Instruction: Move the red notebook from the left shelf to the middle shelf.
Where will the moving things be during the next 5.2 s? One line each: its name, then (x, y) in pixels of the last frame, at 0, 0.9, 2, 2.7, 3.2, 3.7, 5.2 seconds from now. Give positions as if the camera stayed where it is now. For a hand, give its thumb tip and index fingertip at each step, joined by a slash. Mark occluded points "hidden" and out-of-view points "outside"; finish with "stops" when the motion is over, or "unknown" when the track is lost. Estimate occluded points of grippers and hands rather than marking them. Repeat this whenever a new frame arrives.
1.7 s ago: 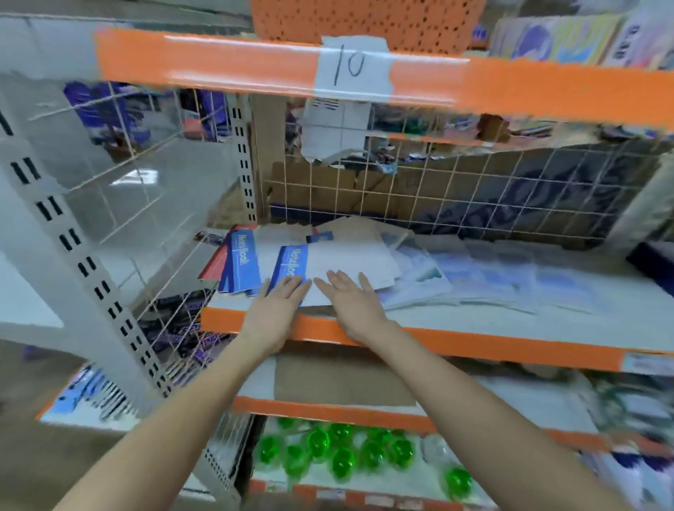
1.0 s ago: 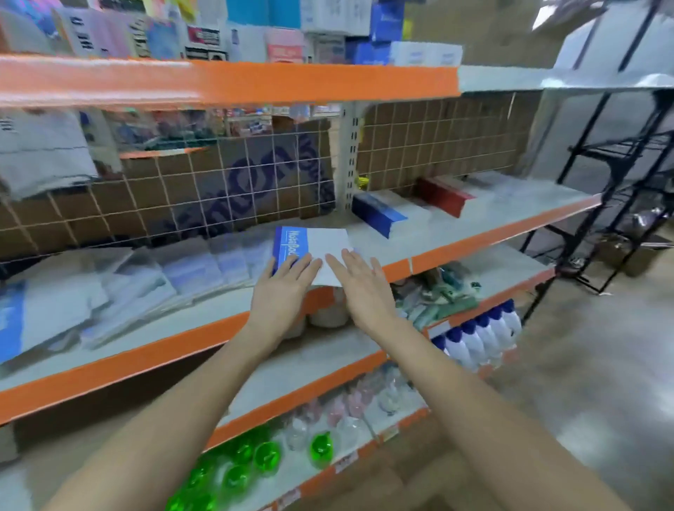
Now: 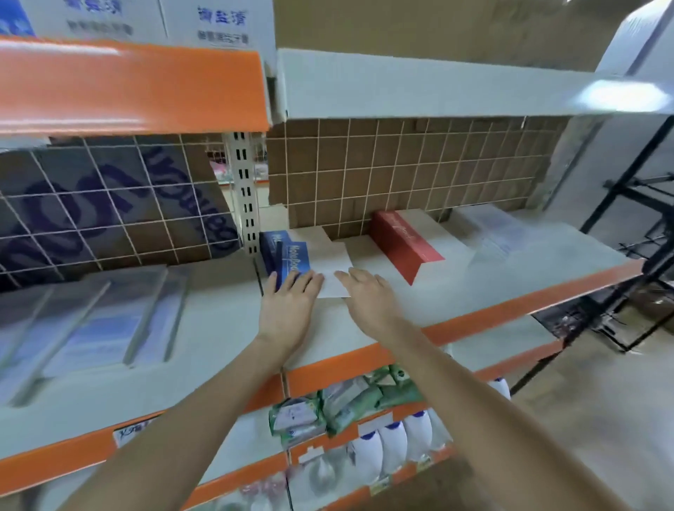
blue and white notebook: (315, 268) (311, 260) (302, 256) stops
blue and white notebook: outside outside outside outside outside outside (280, 393)
left hand: (298, 294)/(320, 264) (318, 290)/(279, 271) (295, 317)/(238, 278) outside outside outside (212, 490)/(247, 429)
right hand: (345, 293)/(336, 264) (327, 291)/(332, 254) (310, 307)/(316, 244) outside outside outside (335, 463)/(306, 399)

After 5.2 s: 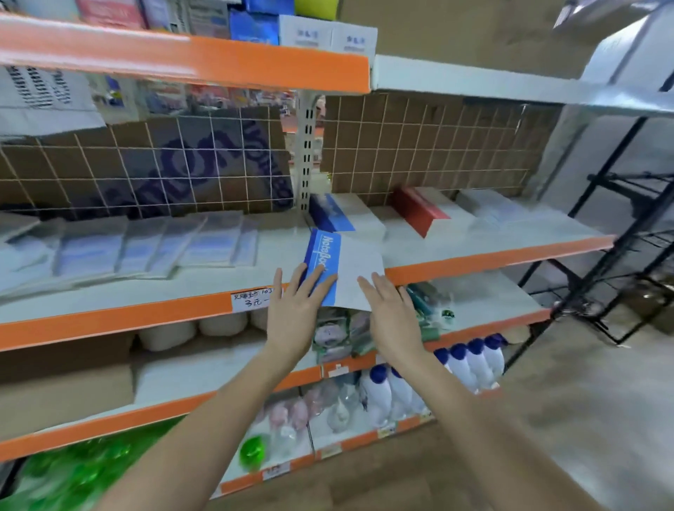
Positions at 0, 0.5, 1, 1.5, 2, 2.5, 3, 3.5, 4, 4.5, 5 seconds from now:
blue and white notebook: (343, 270) (355, 232) (353, 218) (352, 214) (347, 215) (346, 215) stops
left hand: (303, 317)/(326, 282) (316, 270)/(339, 241) (356, 235)/(338, 226) (346, 231)/(333, 231) (328, 237)/(329, 227) (327, 239)/(325, 232) (332, 230)/(325, 227) (175, 248)/(141, 245) outside outside outside
right hand: (379, 305)/(363, 266) (385, 248)/(370, 224) (372, 244)/(367, 221) (373, 235)/(377, 215) (378, 230)/(376, 216) (380, 228)/(378, 216) (378, 226)/(380, 214) (250, 240)/(244, 210) outside outside outside

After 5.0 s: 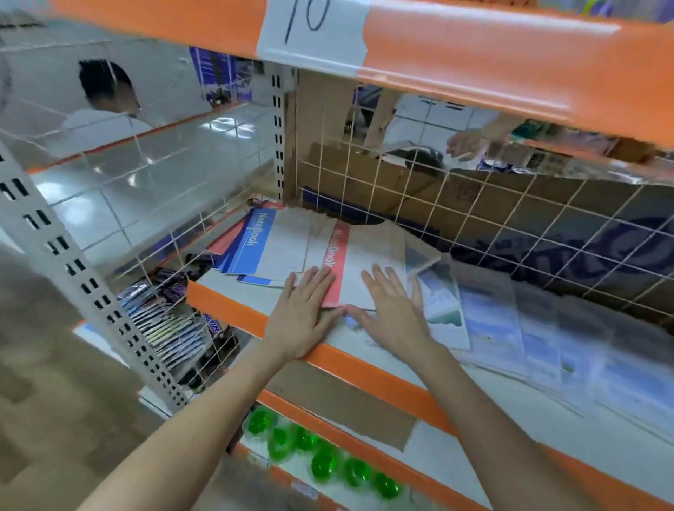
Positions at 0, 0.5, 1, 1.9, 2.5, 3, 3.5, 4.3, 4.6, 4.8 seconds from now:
red and white notebook: (363, 266) (382, 300) (431, 356) outside outside outside outside outside outside outside
left hand: (343, 306)/(333, 267) (352, 342)/(360, 306) (376, 403)/(416, 386) outside outside outside outside outside outside outside
right hand: (347, 302)/(364, 267) (376, 360)/(397, 314) (462, 451)/(448, 381) unknown

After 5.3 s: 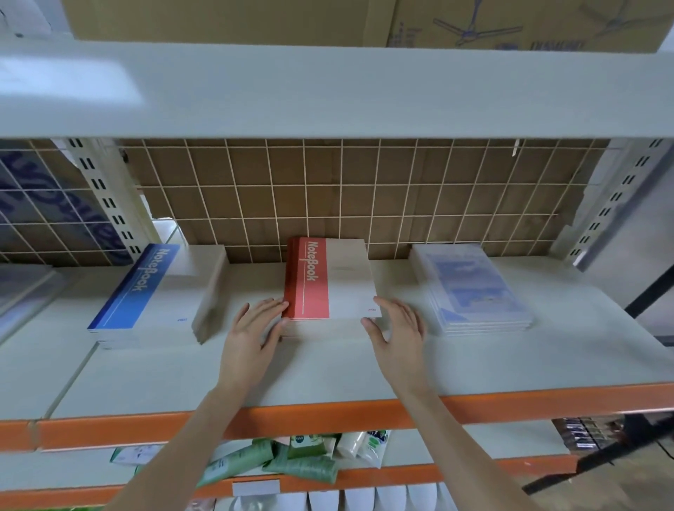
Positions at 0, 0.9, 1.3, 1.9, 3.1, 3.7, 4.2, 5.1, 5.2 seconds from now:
left hand: (281, 323)/(285, 305) (279, 320)/(282, 315) (273, 322)/(280, 315) (281, 320)/(280, 308) (272, 263)/(283, 249) (281, 249)/(290, 245) (274, 283)/(282, 279) unknown
right hand: (365, 318)/(374, 299) (373, 317)/(369, 300) (373, 317)/(369, 301) (374, 316)/(370, 298) (369, 259)/(355, 249) (371, 254)/(356, 245) (377, 270)/(364, 266) (382, 293)/(371, 290) (382, 298)/(366, 296)

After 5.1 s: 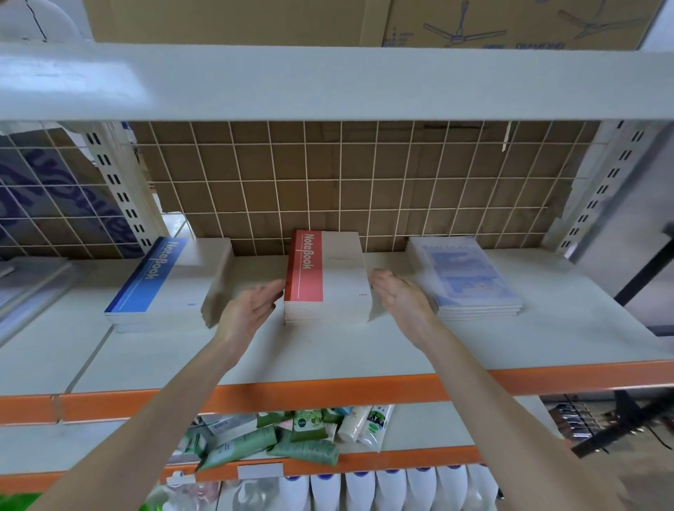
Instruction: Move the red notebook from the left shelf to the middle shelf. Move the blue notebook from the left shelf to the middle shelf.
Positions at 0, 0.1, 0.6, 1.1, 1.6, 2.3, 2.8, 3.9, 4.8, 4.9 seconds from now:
pinkish-red and white notebook: hidden hidden hidden outside outside outside outside outside (40, 418) (95, 409)
right hand: (380, 279)/(369, 277) (379, 283)/(364, 282) (377, 274)/(373, 274) (251, 283)/(244, 245) outside outside outside outside outside/(42, 425) outside/(97, 424)

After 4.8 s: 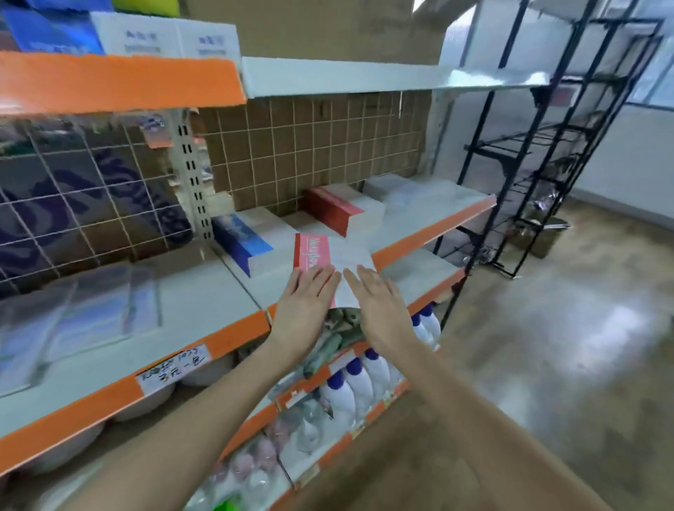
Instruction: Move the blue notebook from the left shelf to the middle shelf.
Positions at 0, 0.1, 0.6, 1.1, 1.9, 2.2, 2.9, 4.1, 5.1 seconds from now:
pinkish-red and white notebook: (333, 268) (353, 255) (367, 206) (362, 198) (363, 190) (361, 190) (364, 189) (366, 189) (346, 215)
left hand: (314, 312)/(331, 276) (329, 308)/(348, 274) (358, 231)/(365, 224) (367, 213)/(346, 207) (348, 222)/(344, 211) (345, 224)/(342, 214) (344, 224)/(342, 217) (345, 226)/(341, 217) (144, 388)/(53, 402)
right hand: (371, 305)/(347, 260) (385, 296)/(367, 252) (396, 229)/(374, 205) (377, 217)/(361, 200) (377, 209)/(374, 197) (379, 208)/(375, 200) (380, 209)/(378, 198) (379, 212)/(374, 201) (177, 360)/(140, 321)

